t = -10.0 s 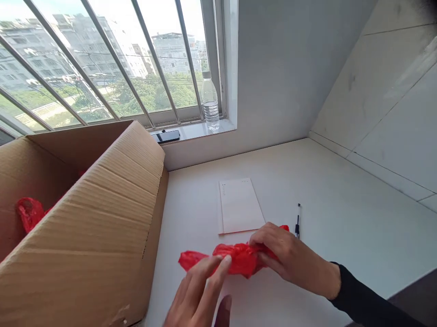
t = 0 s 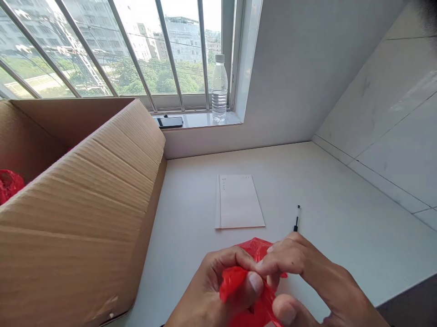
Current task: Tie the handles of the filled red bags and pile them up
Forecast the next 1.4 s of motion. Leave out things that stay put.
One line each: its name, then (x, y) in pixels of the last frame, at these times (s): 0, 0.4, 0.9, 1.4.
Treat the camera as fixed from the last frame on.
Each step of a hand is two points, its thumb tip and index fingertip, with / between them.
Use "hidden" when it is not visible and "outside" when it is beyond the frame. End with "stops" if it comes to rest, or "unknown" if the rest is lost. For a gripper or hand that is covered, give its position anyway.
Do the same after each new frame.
red plastic bag with patterned packets: (253, 282) (258, 290) (252, 276) (248, 267)
left hand: (266, 276)/(266, 293) (236, 272)/(255, 272) (223, 270)/(231, 239) (230, 284)/(236, 251)
right hand: (275, 304)/(258, 272) (252, 246)/(237, 246) (260, 235)/(264, 258) (269, 243)/(263, 247)

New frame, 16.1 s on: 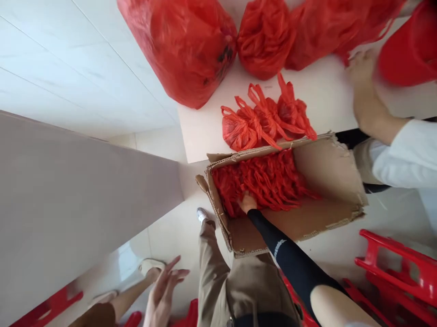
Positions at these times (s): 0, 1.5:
small tied red plastic bag: (234, 202) (242, 206)
left hand: (177, 274)/(179, 263) (247, 209)/(243, 209)
right hand: (235, 200)/(239, 195) (277, 188)/(280, 183)

